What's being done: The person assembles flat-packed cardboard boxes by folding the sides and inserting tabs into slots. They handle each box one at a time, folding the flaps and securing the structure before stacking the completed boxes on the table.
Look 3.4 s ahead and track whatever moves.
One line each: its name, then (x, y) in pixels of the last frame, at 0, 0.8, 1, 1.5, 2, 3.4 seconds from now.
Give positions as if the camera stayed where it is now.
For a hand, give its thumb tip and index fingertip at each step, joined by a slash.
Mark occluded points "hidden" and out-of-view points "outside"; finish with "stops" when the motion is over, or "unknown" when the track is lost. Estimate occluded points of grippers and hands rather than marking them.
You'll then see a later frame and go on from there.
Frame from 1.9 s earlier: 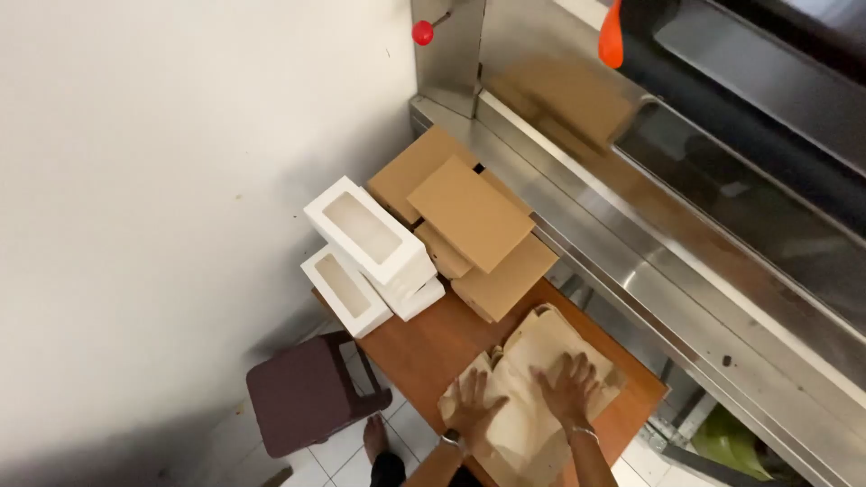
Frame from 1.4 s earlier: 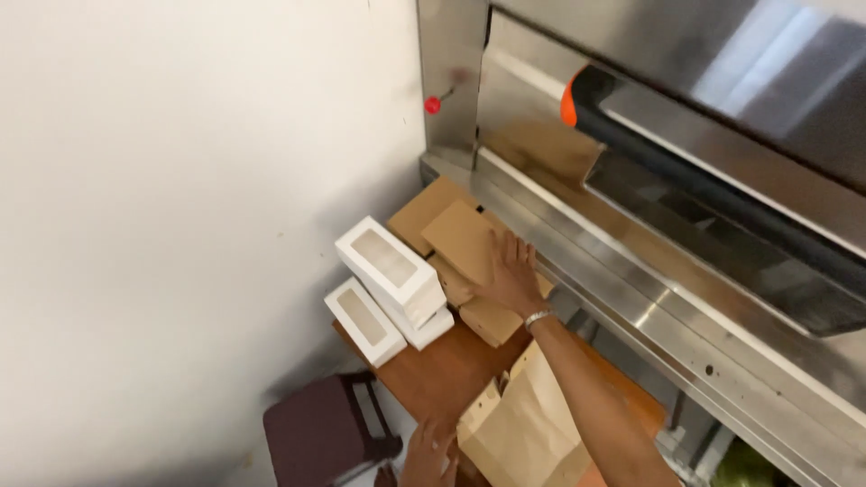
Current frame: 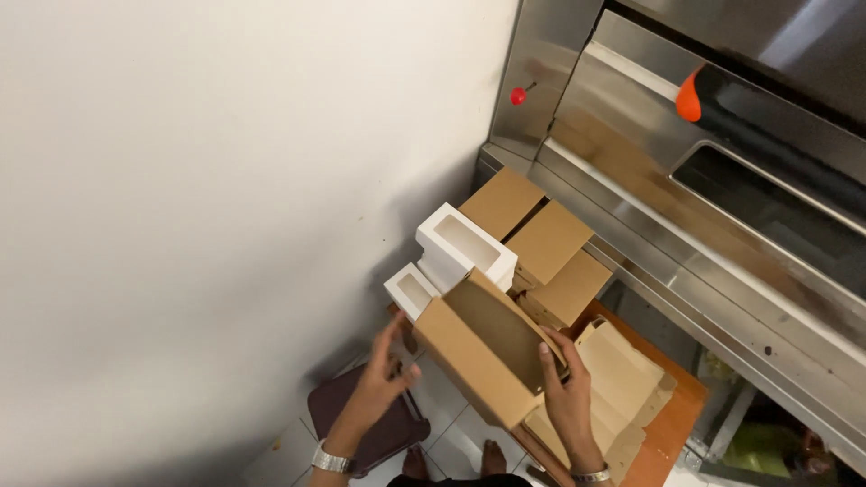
brown cardboard box: (487, 348) (467, 399) (480, 390) (487, 393) (416, 387) (428, 330)
left hand: (418, 365)/(400, 312) (422, 363)/(425, 348) (424, 374)/(424, 361) (425, 381)/(424, 371) (379, 357)/(386, 355) (399, 359)/(403, 368)
right hand: (542, 346)/(540, 328) (439, 373)/(439, 361) (429, 366)/(430, 368) (430, 374)/(431, 373) (488, 359)/(488, 351) (420, 395)/(488, 342)

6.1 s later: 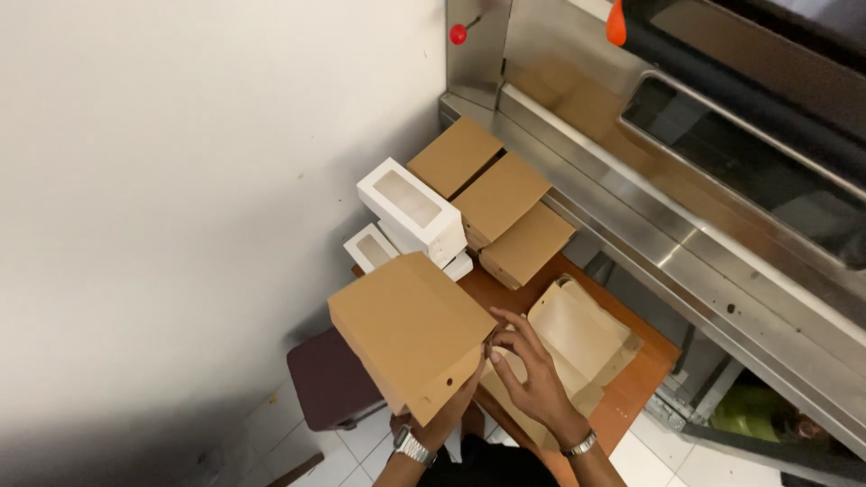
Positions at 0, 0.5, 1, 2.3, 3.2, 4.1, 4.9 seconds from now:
brown cardboard box: (409, 331) (418, 331) (432, 332) (442, 347) (434, 411) (345, 390) (315, 374)
right hand: (494, 352)/(488, 347) (486, 366)/(492, 317) (473, 397)/(489, 340) (497, 363)/(501, 328) (451, 370)/(450, 354) (379, 347)/(382, 342) (343, 364)/(346, 349)

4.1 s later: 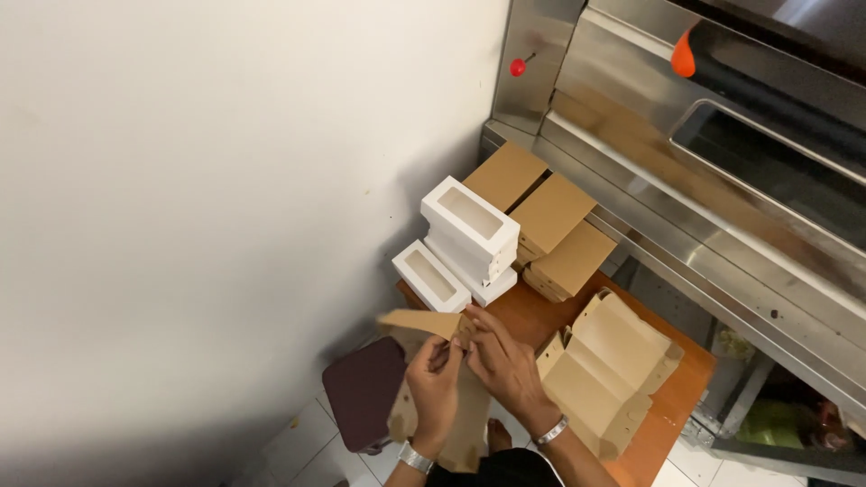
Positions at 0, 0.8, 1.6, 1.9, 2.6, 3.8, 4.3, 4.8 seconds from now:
brown cardboard box: (440, 386) (402, 373) (424, 353) (448, 342) (433, 376) (563, 391) (606, 382) (601, 372)
left hand: (459, 341)/(465, 344) (417, 363)/(419, 328) (439, 364)/(427, 365) (449, 385)/(437, 343) (456, 411)/(453, 372) (459, 341)/(465, 350) (568, 404)/(551, 386) (530, 386)/(531, 380)
right hand: (469, 344)/(474, 339) (431, 362)/(433, 348) (468, 341)/(458, 337) (499, 322)/(489, 308) (504, 341)/(498, 318) (654, 437)/(650, 423) (617, 450)/(633, 443) (620, 448)/(616, 447)

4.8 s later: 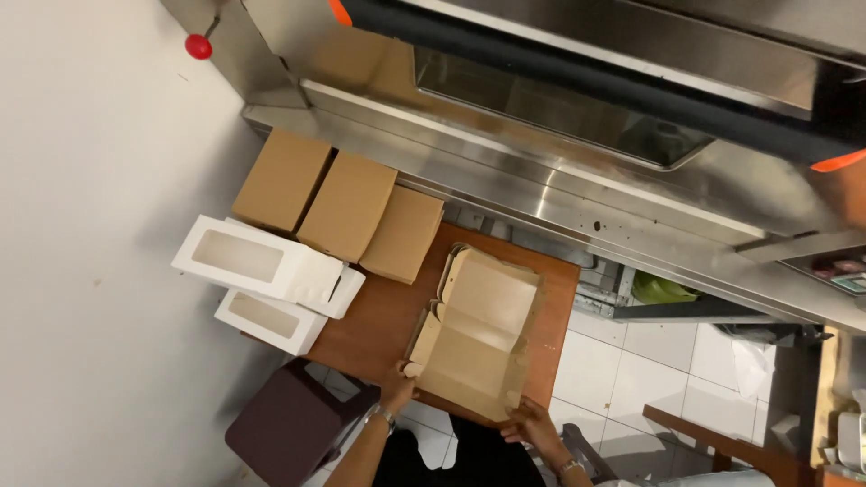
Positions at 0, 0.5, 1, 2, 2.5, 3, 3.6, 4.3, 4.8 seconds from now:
brown cardboard box: (348, 204) (348, 204) (348, 204) (348, 204) (352, 200) (337, 424) outside outside outside
left hand: (416, 375)/(418, 365) (410, 364)/(399, 345) (430, 349)/(443, 316) (443, 359)/(450, 334) (390, 430)/(379, 406) outside/(259, 433) outside outside outside
right hand: (504, 406)/(505, 401) (498, 404)/(510, 411) (475, 402)/(497, 332) (452, 262)/(453, 261) (361, 217)/(379, 219) (381, 416)/(365, 426) outside outside/(259, 482) outside

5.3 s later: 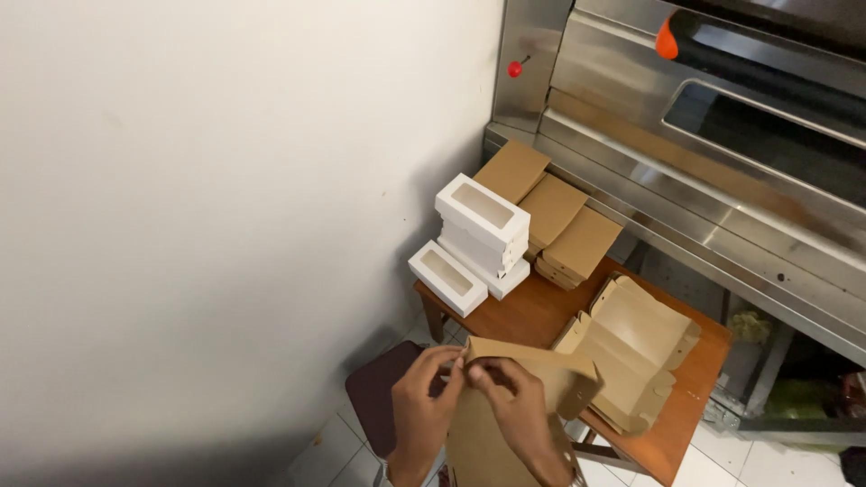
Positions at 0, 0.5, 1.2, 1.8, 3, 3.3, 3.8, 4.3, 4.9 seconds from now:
brown cardboard box: (521, 403) (471, 361) (489, 362) (496, 304) (481, 365) (487, 336) (480, 338) (458, 362) (494, 357)
left hand: (460, 362)/(466, 356) (430, 363)/(432, 345) (499, 347)/(499, 337) (487, 305)/(498, 300) (517, 367)/(497, 356) (512, 319)/(496, 308) (515, 324)/(502, 311) (511, 338)/(514, 347) (434, 325)/(438, 319)
right hand: (471, 371)/(467, 367) (504, 354)/(492, 348) (526, 317)/(518, 310) (543, 343)/(565, 278) (567, 328)/(559, 318) (552, 323)/(547, 308) (531, 347)/(520, 321) (518, 343)/(506, 324) (550, 355)/(532, 313)

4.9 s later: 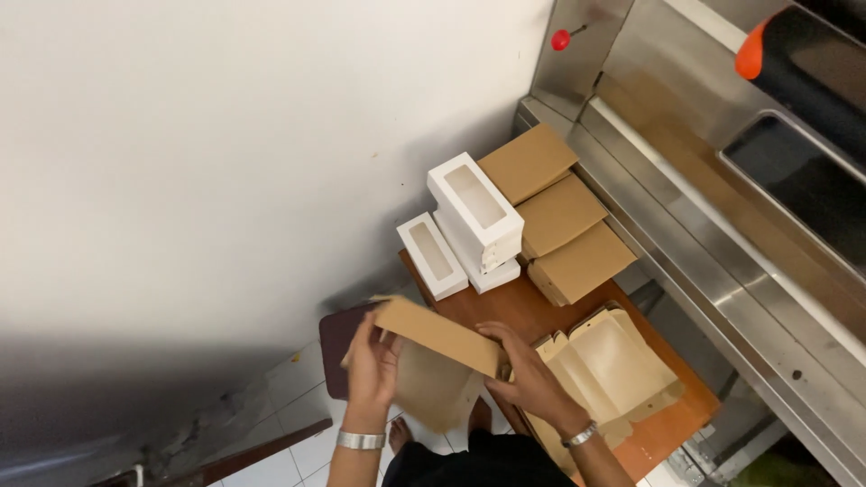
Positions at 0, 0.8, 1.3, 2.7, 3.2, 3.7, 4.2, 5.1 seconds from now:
brown cardboard box: (433, 358) (429, 378) (436, 328) (455, 399) (463, 364) (500, 347) (474, 335) (606, 395)
left hand: (372, 313)/(380, 307) (464, 339)/(468, 337) (399, 307)/(413, 308) (456, 480)/(471, 479) (414, 334)/(366, 285) (402, 321)/(424, 320) (458, 318)/(462, 314) (535, 389)/(526, 381)
right hand: (480, 381)/(478, 331) (472, 346)/(469, 336) (447, 369)/(456, 320) (457, 390)/(524, 335) (545, 391)/(554, 359) (598, 419)/(618, 386) (552, 389)/(605, 353) (665, 423)/(663, 423)

